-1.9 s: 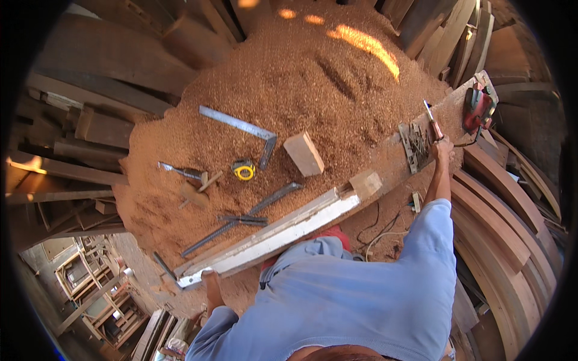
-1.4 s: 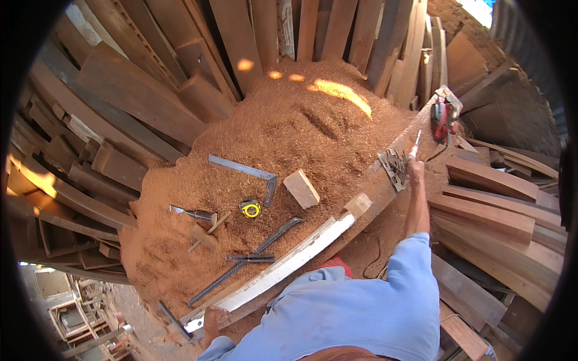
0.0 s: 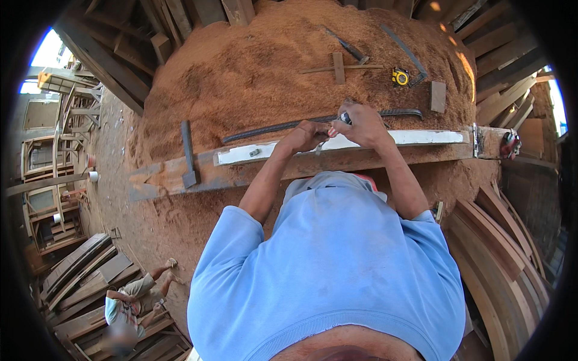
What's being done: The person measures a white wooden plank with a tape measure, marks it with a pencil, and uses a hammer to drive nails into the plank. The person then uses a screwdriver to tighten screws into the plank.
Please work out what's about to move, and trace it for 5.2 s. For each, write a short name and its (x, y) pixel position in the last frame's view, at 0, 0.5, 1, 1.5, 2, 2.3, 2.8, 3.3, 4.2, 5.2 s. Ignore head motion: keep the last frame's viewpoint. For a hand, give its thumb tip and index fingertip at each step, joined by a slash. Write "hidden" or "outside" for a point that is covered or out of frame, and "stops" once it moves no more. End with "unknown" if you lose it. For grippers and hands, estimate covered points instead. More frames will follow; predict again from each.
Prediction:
red-handled screwdriver: (338, 126) (333, 129) (327, 133) (326, 143) (330, 151) (328, 143) (342, 150) (348, 144) (340, 150) (335, 151)
left hand: (329, 139)/(331, 134) (327, 139)/(331, 132) (323, 144)/(328, 138) (316, 152)/(321, 142) (325, 153)/(326, 146) (329, 152)/(329, 146) (328, 151)/(329, 148) (334, 149)/(334, 143) (330, 151)/(329, 144) (342, 147)/(351, 155)
right hand: (336, 126)/(346, 121) (332, 130)/(341, 122) (322, 140)/(326, 130) (330, 151)/(341, 152) (341, 156)/(340, 151) (333, 144)/(333, 147) (350, 160)/(348, 146) (346, 147)/(344, 144) (347, 156)/(344, 145) (339, 155)/(338, 158)

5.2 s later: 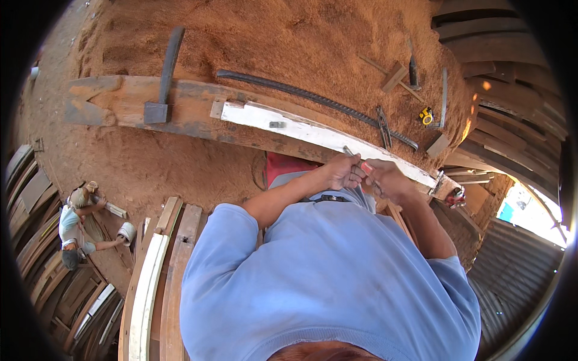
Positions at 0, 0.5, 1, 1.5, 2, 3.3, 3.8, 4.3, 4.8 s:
left hand: (359, 155)/(365, 169) (358, 157)/(367, 169) (357, 153)/(365, 168) (355, 157)/(361, 168) (354, 156)/(359, 167) (353, 153)/(355, 163) (352, 156)/(356, 165) (351, 155)/(355, 163) (346, 154)/(347, 166)
right hand: (369, 177)/(361, 173) (370, 181)/(370, 171) (368, 169)/(367, 179) (363, 191)/(368, 180) (360, 179)/(354, 160) (367, 178)/(362, 173) (365, 194)/(369, 177) (369, 183)/(369, 175) (367, 178)/(363, 176)

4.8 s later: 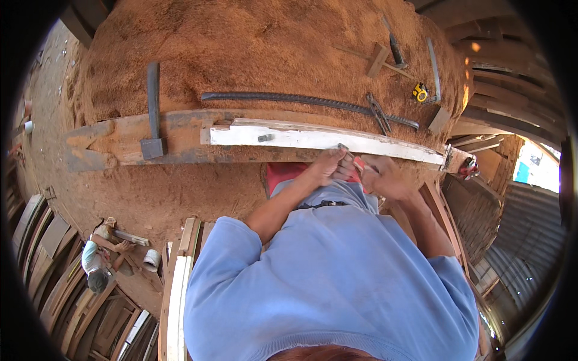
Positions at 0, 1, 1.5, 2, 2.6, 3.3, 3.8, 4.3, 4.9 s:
left hand: (343, 150)/(347, 161) (333, 148)/(338, 136) (332, 147)/(339, 125) (319, 132)/(330, 123) (331, 137)/(339, 135) (333, 139)/(341, 136) (328, 137)/(339, 130) (327, 139)/(336, 131) (331, 140)/(339, 136)
right hand: (366, 173)/(361, 171) (349, 157)/(355, 153) (342, 151)/(343, 140) (348, 156)/(345, 137) (358, 161)/(355, 150) (361, 159)/(365, 144) (364, 162)/(358, 147) (372, 160)/(376, 152) (368, 154)/(368, 138)

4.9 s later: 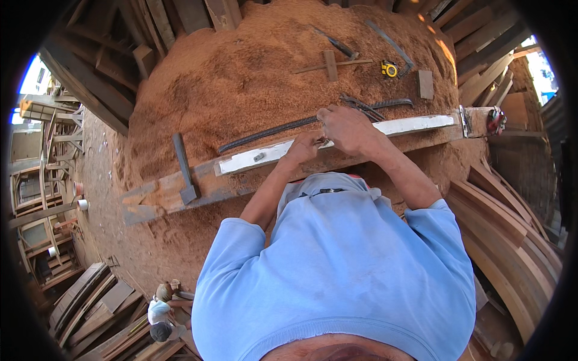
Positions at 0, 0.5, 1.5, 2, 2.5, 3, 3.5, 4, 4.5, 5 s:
left hand: (321, 145)/(326, 139) (321, 146)/(324, 138) (326, 155)/(325, 144) (328, 153)/(326, 141) (330, 148)/(329, 139) (332, 148)/(331, 135) (330, 148)/(329, 135) (324, 146)/(326, 132) (320, 149)/(323, 136) (319, 146)/(321, 141)
right hand: (331, 132)/(327, 120) (325, 145)/(328, 133) (320, 165)/(314, 153) (320, 159)/(317, 146) (325, 150)/(320, 137) (323, 152)/(317, 135) (322, 151)/(318, 134) (337, 150)/(334, 138) (339, 154)/(336, 137) (360, 137)/(362, 128)

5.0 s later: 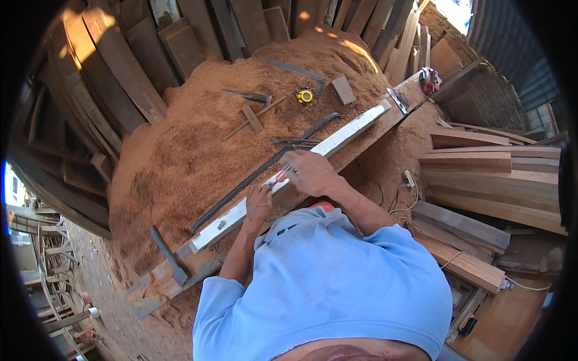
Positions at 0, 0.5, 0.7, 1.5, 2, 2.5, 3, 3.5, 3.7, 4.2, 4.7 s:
red-handled screwdriver: (283, 175) (307, 175) (309, 176) (304, 179) (302, 179) (303, 179) (302, 180) (301, 180) (298, 186) (277, 171) (289, 165)
small metal latch piece: hidden (270, 188) (270, 188) (272, 186) (270, 191) (267, 191) (263, 191) (259, 191) (256, 188) (273, 189) (292, 190)
left hand: (269, 194)/(269, 189) (273, 196)/(269, 187) (273, 195)/(268, 180) (271, 193)/(269, 189) (274, 193)/(270, 189) (273, 192)/(268, 187) (274, 192)/(269, 188) (252, 180)/(257, 185) (245, 182)/(252, 185) (269, 182)/(272, 186) (286, 184)/(285, 183)
right hand: (289, 173)/(288, 164) (325, 165)/(320, 173) (326, 169)/(321, 176) (322, 173)/(316, 181) (319, 172)/(314, 180) (320, 173)/(315, 182) (320, 174)/(314, 181) (319, 173)/(313, 181) (310, 193)/(308, 195) (277, 187)/(281, 188) (286, 181)/(287, 187)

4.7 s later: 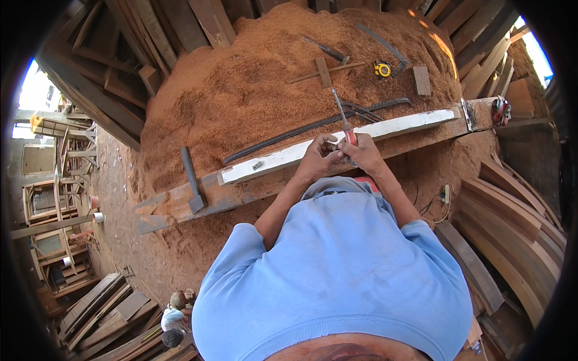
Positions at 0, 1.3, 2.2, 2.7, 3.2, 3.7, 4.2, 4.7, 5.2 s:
red-handled screwdriver: (349, 130) (404, 113) (477, 120) (477, 128) (407, 85) (293, 131) (271, 152) (260, 155) (256, 159)
left hand: (339, 148)/(338, 146) (400, 123)/(400, 119) (396, 128)/(390, 124) (398, 128)/(393, 123) (387, 128)/(381, 113) (269, 173)/(247, 168) (267, 172)/(253, 172) (287, 168)/(288, 171) (277, 176)/(277, 178)
right hand: (340, 145)/(340, 151) (404, 127)/(404, 133) (472, 121)/(470, 125) (470, 126)/(469, 130) (413, 96)/(408, 83) (306, 129)/(300, 123) (283, 147)/(276, 143) (267, 151)/(266, 147) (261, 156)/(262, 150)

